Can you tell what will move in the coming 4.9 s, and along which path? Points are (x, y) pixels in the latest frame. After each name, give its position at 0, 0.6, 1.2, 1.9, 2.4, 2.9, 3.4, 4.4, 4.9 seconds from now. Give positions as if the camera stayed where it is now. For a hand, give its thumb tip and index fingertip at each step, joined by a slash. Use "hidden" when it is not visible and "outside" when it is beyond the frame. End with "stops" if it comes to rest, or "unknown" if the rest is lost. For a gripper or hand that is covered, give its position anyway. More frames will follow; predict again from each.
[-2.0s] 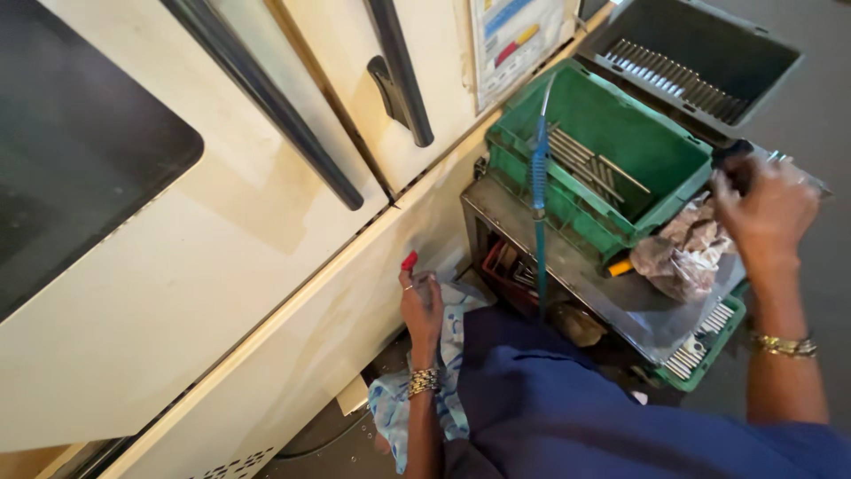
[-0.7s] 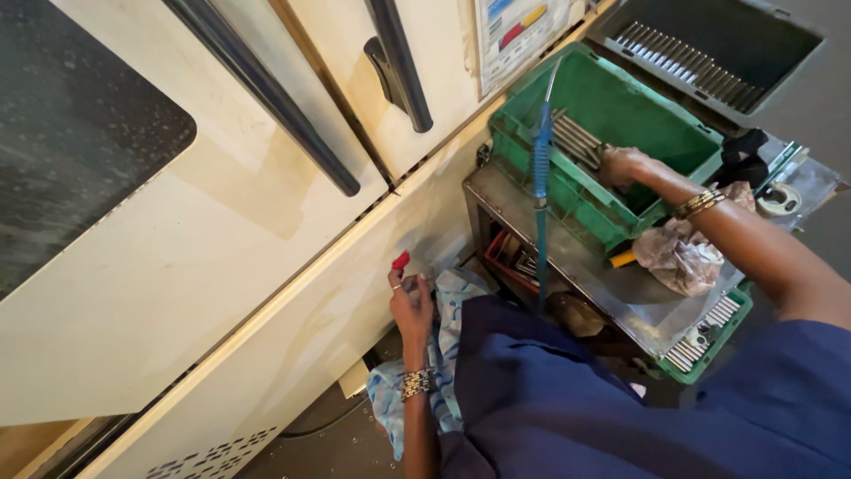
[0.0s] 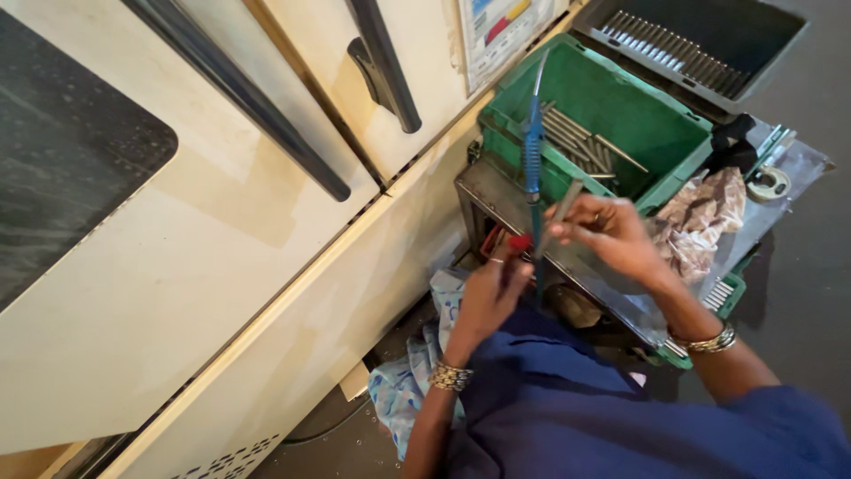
pinkish patterned rag: (698, 224) (680, 225) (759, 187) (547, 298) (634, 214) (505, 316) (481, 309) (509, 346) (764, 203)
plain steel tube: (557, 220) (569, 241) (550, 222) (559, 238) (564, 297) (522, 231) (515, 220) (490, 299) (430, 278)
left hand: (525, 269)/(515, 245) (563, 272)/(566, 291) (551, 262)/(552, 288) (548, 322)/(548, 301) (551, 332)/(541, 356) (510, 305)/(512, 314) (450, 278)/(452, 272) (480, 287)/(493, 252) (413, 267)/(436, 257)
right hand: (555, 229)/(547, 217) (688, 193)/(705, 179) (787, 171)/(778, 166) (558, 241)/(545, 253) (676, 176)/(651, 176) (517, 243)/(499, 255) (508, 248)/(490, 268) (483, 317)/(470, 297) (766, 200)/(803, 176)

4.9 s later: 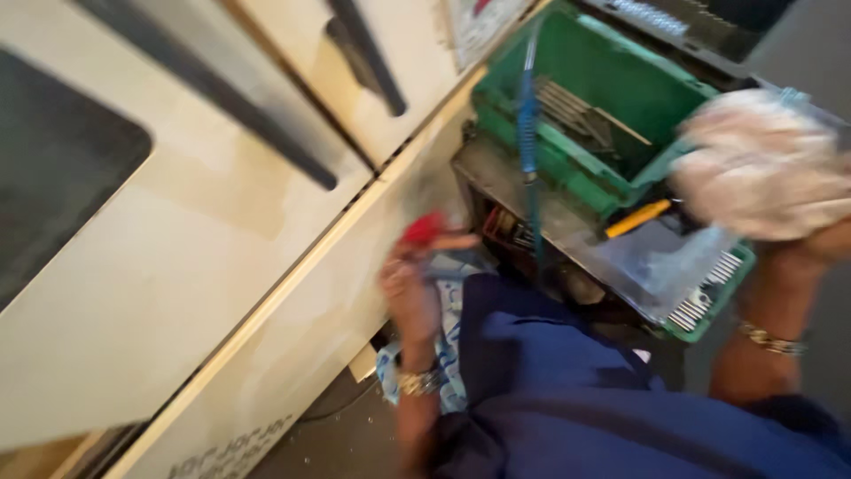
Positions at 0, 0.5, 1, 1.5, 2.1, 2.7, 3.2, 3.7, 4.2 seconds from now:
pinkish patterned rag: (761, 166) (682, 202) stops
plain steel tube: (420, 253) (441, 273) (443, 279) (452, 242) (480, 192) (493, 174) (585, 103) (462, 220) (542, 129)
left hand: (403, 242)/(427, 232) (472, 272)/(461, 241) (470, 279)/(470, 264) (447, 308)/(412, 268) (407, 289)/(372, 256) (382, 273)/(345, 249) (225, 219)/(161, 208) (440, 283)/(430, 243) (395, 238)/(367, 219)
right hand: (760, 163)/(799, 136) (635, 225)/(646, 200) (485, 302)/(478, 274) (463, 218)/(445, 238) (477, 168)/(478, 181) (497, 143)/(492, 160) (562, 101)/(552, 106) (469, 202)/(466, 235) (543, 127)/(516, 138)

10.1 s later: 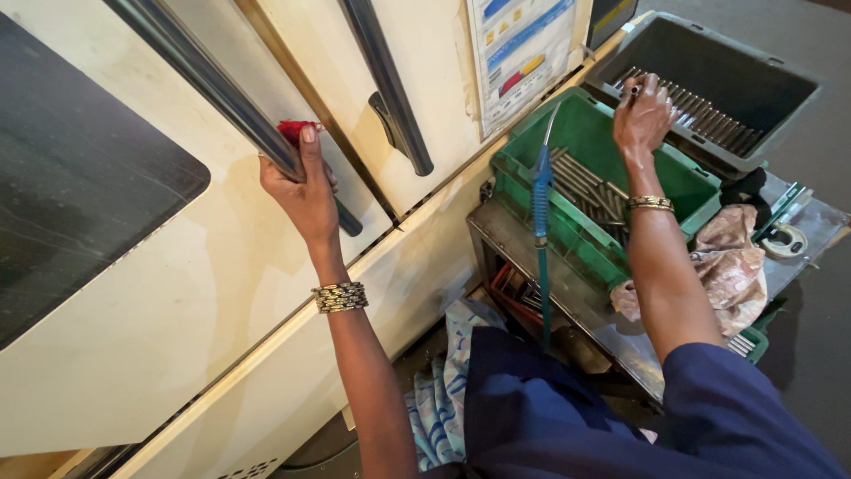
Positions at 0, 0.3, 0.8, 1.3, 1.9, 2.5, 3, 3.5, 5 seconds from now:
cream sliding machine door with window and black handle: (190, 209) (190, 209) (190, 209) (190, 209) (190, 209) (190, 209) (190, 209) (190, 209) (103, 277)
left hand: (307, 128)/(309, 137) (307, 127)/(310, 137) (305, 127)/(309, 135) (307, 126)/(311, 134) (308, 124)/(308, 132) (310, 123)/(308, 135) (306, 128)/(307, 135) (300, 133)/(300, 140) (185, 192)/(193, 202)

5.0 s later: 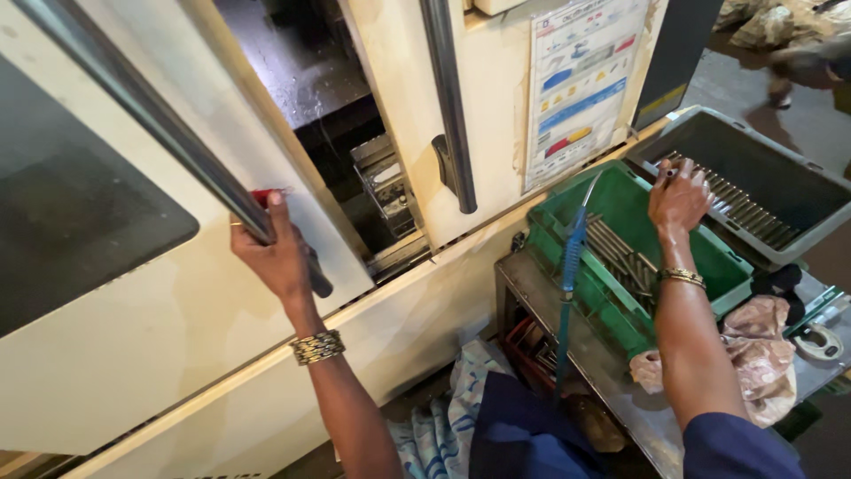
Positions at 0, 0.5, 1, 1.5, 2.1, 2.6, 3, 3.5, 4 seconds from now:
plain steel tube: (669, 174) (524, 168) (384, 161) (249, 155) (220, 119) (218, 114) (213, 112) (253, 109) (218, 124)
cream sliding machine door with window and black handle: (177, 255) (70, 320) outside outside outside outside outside outside outside
left hand: (274, 193)/(277, 202) (135, 243)/(135, 249) outside outside outside outside stops

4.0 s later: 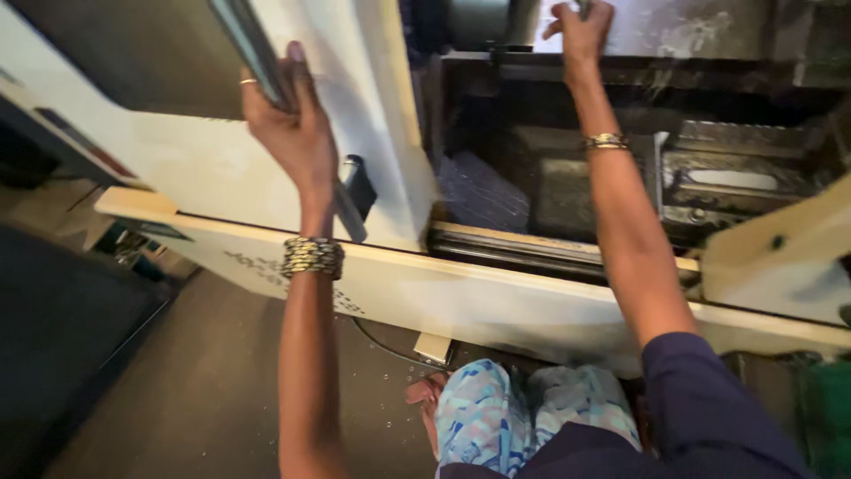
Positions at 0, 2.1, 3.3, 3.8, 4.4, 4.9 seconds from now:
plain steel tube: (582, 8) hidden hidden outside hidden hidden
machined steel tube: hidden hidden outside outside outside (801, 390)
cream sliding machine door with window and black handle: (246, 146) (248, 154) (262, 157) (319, 155) (509, 165) (644, 175)
left hand: (293, 51)/(297, 79) (290, 62)/(279, 81) (280, 78)/(282, 106) (405, 94)/(401, 114) (698, 175)/(668, 190) outside/(844, 200)
right hand: outside (554, 11)/(543, 30) outside outside outside (805, 409)/(811, 389)

